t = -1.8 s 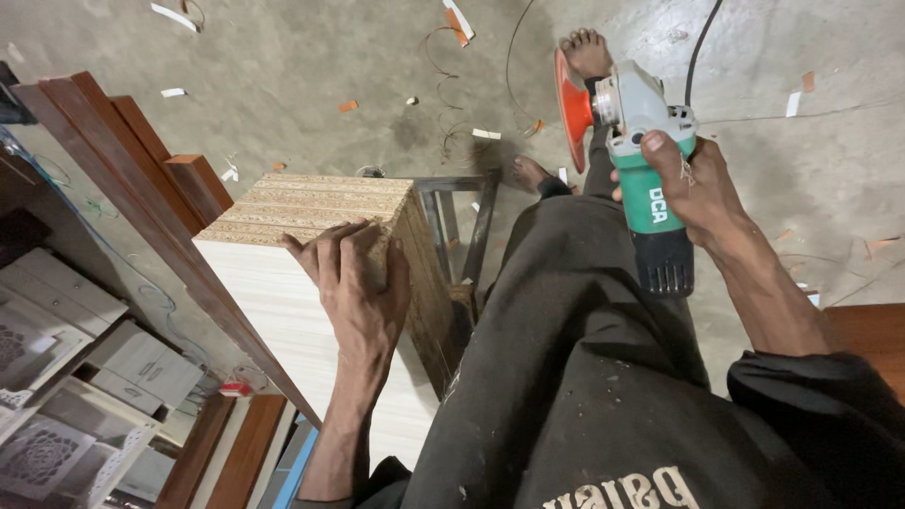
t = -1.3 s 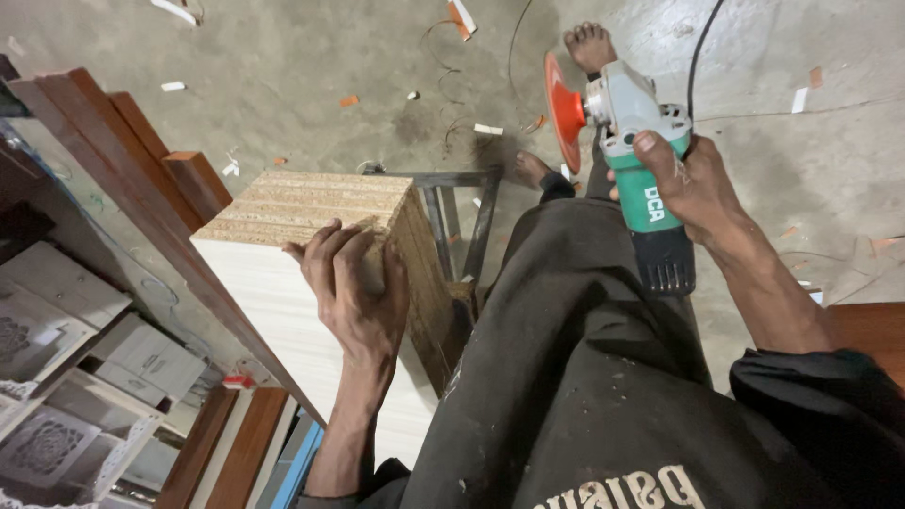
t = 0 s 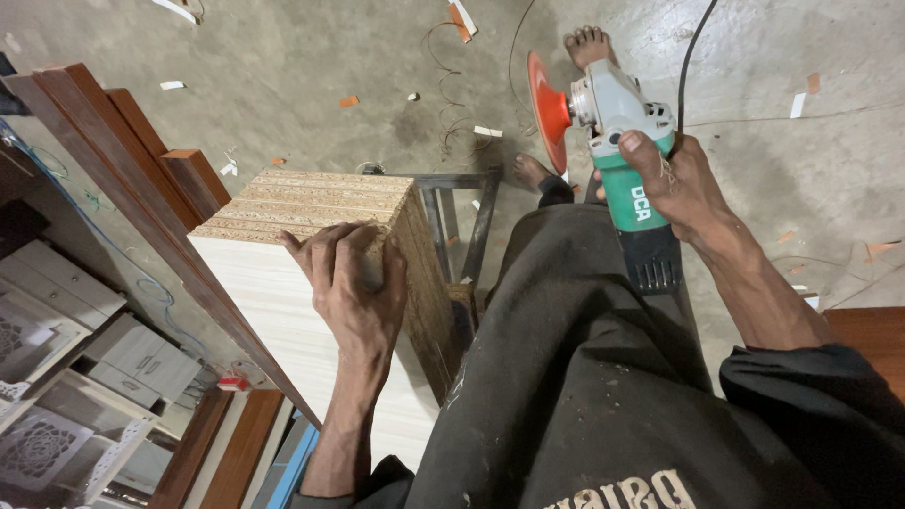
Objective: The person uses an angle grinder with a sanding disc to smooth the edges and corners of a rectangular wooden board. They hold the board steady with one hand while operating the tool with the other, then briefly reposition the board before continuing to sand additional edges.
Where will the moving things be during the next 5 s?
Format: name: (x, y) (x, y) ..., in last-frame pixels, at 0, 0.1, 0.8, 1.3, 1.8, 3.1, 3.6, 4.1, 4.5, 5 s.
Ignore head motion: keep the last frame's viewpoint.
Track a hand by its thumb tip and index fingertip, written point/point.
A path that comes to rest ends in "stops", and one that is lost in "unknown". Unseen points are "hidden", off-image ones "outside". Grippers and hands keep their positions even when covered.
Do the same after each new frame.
green angle grinder with orange sanding disc: (628, 170) (629, 169) (631, 169) (629, 167) (620, 165) (645, 49) (652, 52) (672, 82) (658, 89) (632, 112)
stack of white laminated particle boards: (325, 318) (326, 319) (327, 320) (330, 316) (352, 328) (382, 311) (378, 317) (356, 351) (344, 348) (348, 343)
left hand: (392, 245)/(378, 234) (392, 243)/(377, 232) (384, 250)/(368, 240) (389, 253)/(369, 240) (239, 238)/(244, 219) (268, 224)/(250, 230) (259, 226)/(254, 232) (441, 278)/(400, 262) (422, 269)/(402, 259) (420, 265)/(399, 259)
right hand: (630, 142)/(611, 160) (630, 144)/(613, 159) (629, 138)/(612, 156) (630, 136)/(609, 155) (618, 136)/(597, 148) outside/(610, 47) outside/(623, 48) (680, 23)/(638, 78) (668, 26)/(629, 76) (630, 70)/(602, 108)

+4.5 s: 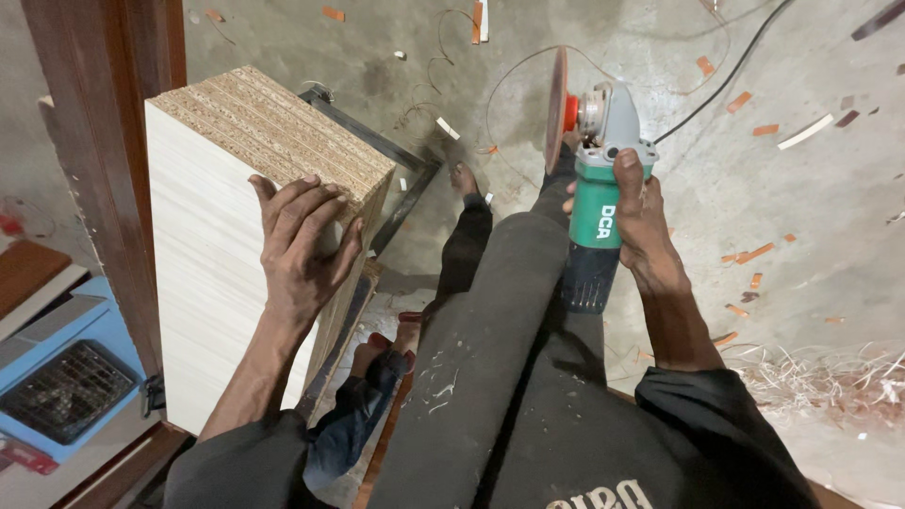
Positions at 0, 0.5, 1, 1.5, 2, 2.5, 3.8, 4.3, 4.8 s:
green angle grinder with orange sanding disc: (601, 187) (578, 192) (535, 224) (480, 238) (450, 245) (460, 213) (475, 206) (445, 236) (474, 199)
stack of white laminated particle boards: (238, 254) (244, 251) (261, 236) (249, 222) (241, 215) (246, 214) (253, 212) (241, 210) (254, 217)
left hand: (358, 220)/(347, 204) (359, 216)/(345, 202) (255, 160)/(313, 56) (246, 173)/(333, 95) (251, 188)/(328, 97) (233, 193)/(322, 92) (234, 192)/(321, 87) (237, 191)/(320, 91) (226, 193)/(320, 92)
right hand: (632, 153)/(587, 163) (595, 166)/(558, 174) (538, 202)/(527, 212) (471, 225)/(475, 239) (425, 249)/(454, 225) (434, 208)/(460, 186) (446, 190)/(479, 186) (414, 259)/(448, 233) (453, 196)/(478, 169)

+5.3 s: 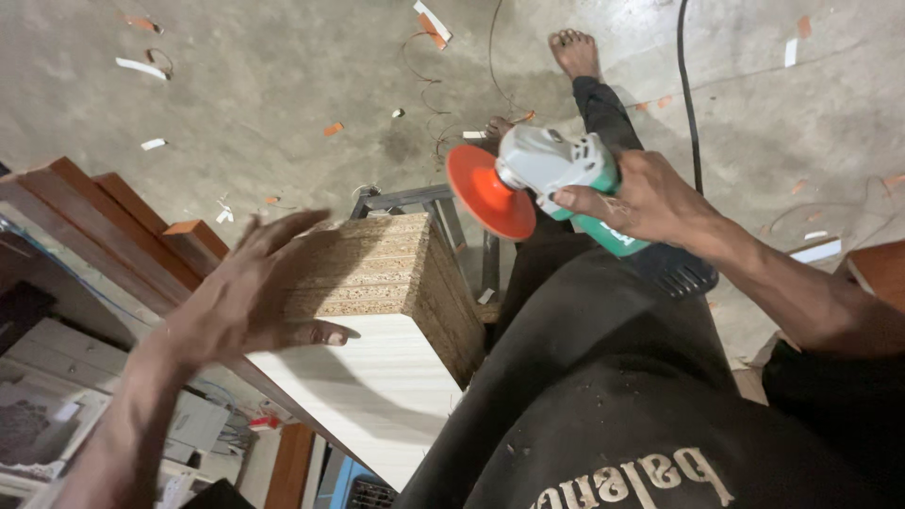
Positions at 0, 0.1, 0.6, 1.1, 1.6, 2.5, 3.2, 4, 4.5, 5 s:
green angle grinder with orange sanding disc: (583, 191) (591, 188) (665, 137) (652, 135) (666, 127) (638, 138) (653, 67) outside outside outside
stack of white laminated particle boards: (371, 361) (371, 361) (354, 363) (383, 379) (379, 384) (379, 384) (379, 384) hidden hidden (422, 475)
left hand: (347, 342)/(339, 224) (377, 349)/(331, 243) (418, 276)/(393, 258) (406, 282)/(398, 269) (408, 292)/(381, 271) (333, 315)/(315, 258) (278, 230)/(259, 259) unknown
right hand: (567, 204)/(578, 180) (580, 195)/(586, 186) (667, 100)/(639, 120) (643, 106)/(621, 131) (661, 94)/(632, 117) (636, 103)/(611, 129) outside/(615, 63) outside outside outside

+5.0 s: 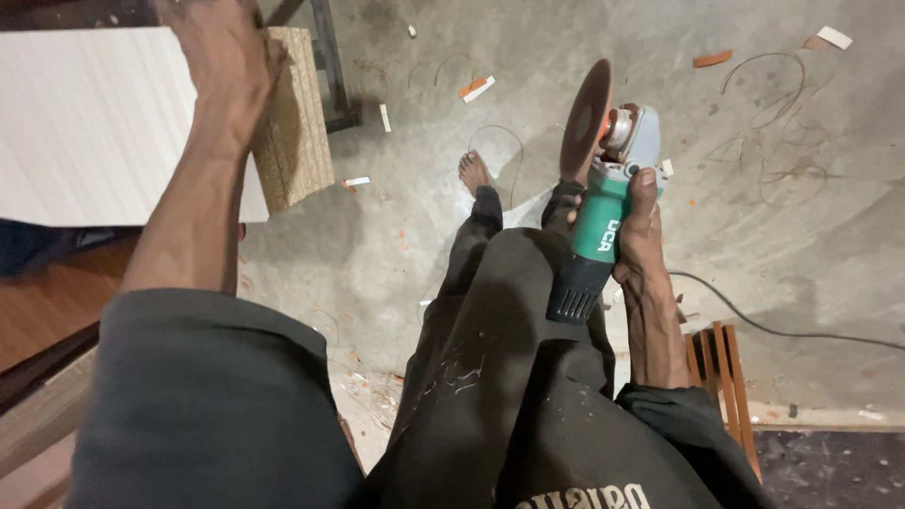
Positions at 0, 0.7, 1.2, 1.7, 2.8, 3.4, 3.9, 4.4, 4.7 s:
green angle grinder with orange sanding disc: (605, 202) (619, 191) (687, 96) outside outside outside outside hidden hidden
stack of white laminated particle boards: (120, 127) (97, 120) outside outside outside outside (222, 68) (333, 90) (354, 97)
left hand: (265, 34)/(246, 1) (244, 28)/(239, 20) (596, 283)/(565, 196) (689, 181)/(632, 73) (466, 169)/(402, 194) (509, 169)/(430, 235) (473, 149)/(406, 211) (460, 142)/(392, 194) (457, 138)/(397, 190)
right hand: (651, 177)/(594, 183) (668, 158)/(600, 170) (802, 37)/(656, 75) outside outside outside outside unknown

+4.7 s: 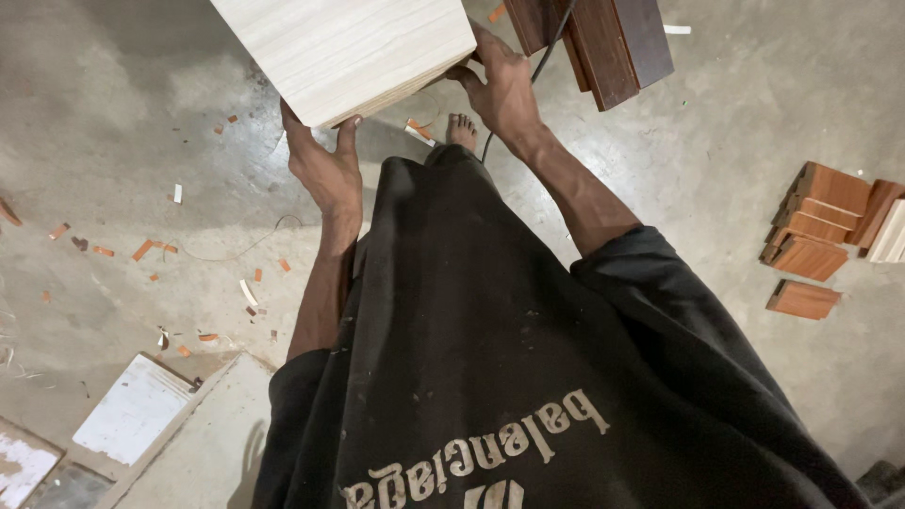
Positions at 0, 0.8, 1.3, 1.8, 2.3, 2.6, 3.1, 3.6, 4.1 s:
stack of white laminated particle boards: (346, 49) (356, 59) (366, 60) (388, 60) (408, 40) (416, 27) (424, 7) (427, 3) outside
left hand: (358, 119)/(287, 90) (361, 118)/(290, 90) (340, 116)/(300, 88) (355, 113)/(311, 88) (315, 116)/(296, 87) (288, 94)/(328, 64) (382, 86)/(349, 62) (395, 95)/(361, 69) (349, 93)/(344, 70)
right hand: (446, 64)/(454, 3) (446, 60)/(452, 11) (463, 58)/(464, 14) (480, 51)/(482, 15) (515, 28)/outside outside outside outside outside

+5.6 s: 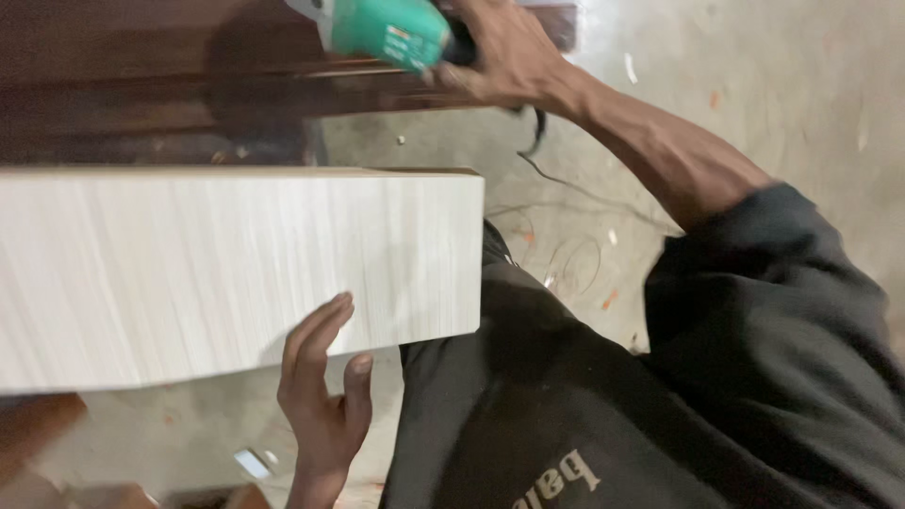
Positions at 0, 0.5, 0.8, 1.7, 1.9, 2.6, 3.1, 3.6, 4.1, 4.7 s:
green angle grinder with orange sanding disc: (389, 31) (676, 435) (606, 457) (525, 451) (515, 449) (489, 426) (472, 413) (450, 376) (447, 363) (422, 329)
stack of white laminated particle boards: (233, 271) (233, 271) (233, 271) (233, 271) (233, 271) (233, 271) (233, 271) (318, 203) (329, 200) (320, 200)
left hand: (378, 345)/(355, 305) (536, 481)/(546, 375) (490, 488)/(504, 424) (394, 425)/(439, 388) (384, 420)/(427, 387) (349, 399)/(385, 385) (360, 168)/(425, 150) (351, 179)/(400, 181) (359, 184)/(417, 183) (347, 166)/(414, 173)
right hand: (448, 97)/(445, 9) (613, 472)/(610, 371) (586, 476)/(561, 409) (537, 472)/(512, 402) (532, 466)/(509, 399) (502, 442)/(482, 386) (480, 407)/(436, 365) (433, 363)/(390, 345) (403, 353)/(387, 340) (397, 313)/(383, 316)

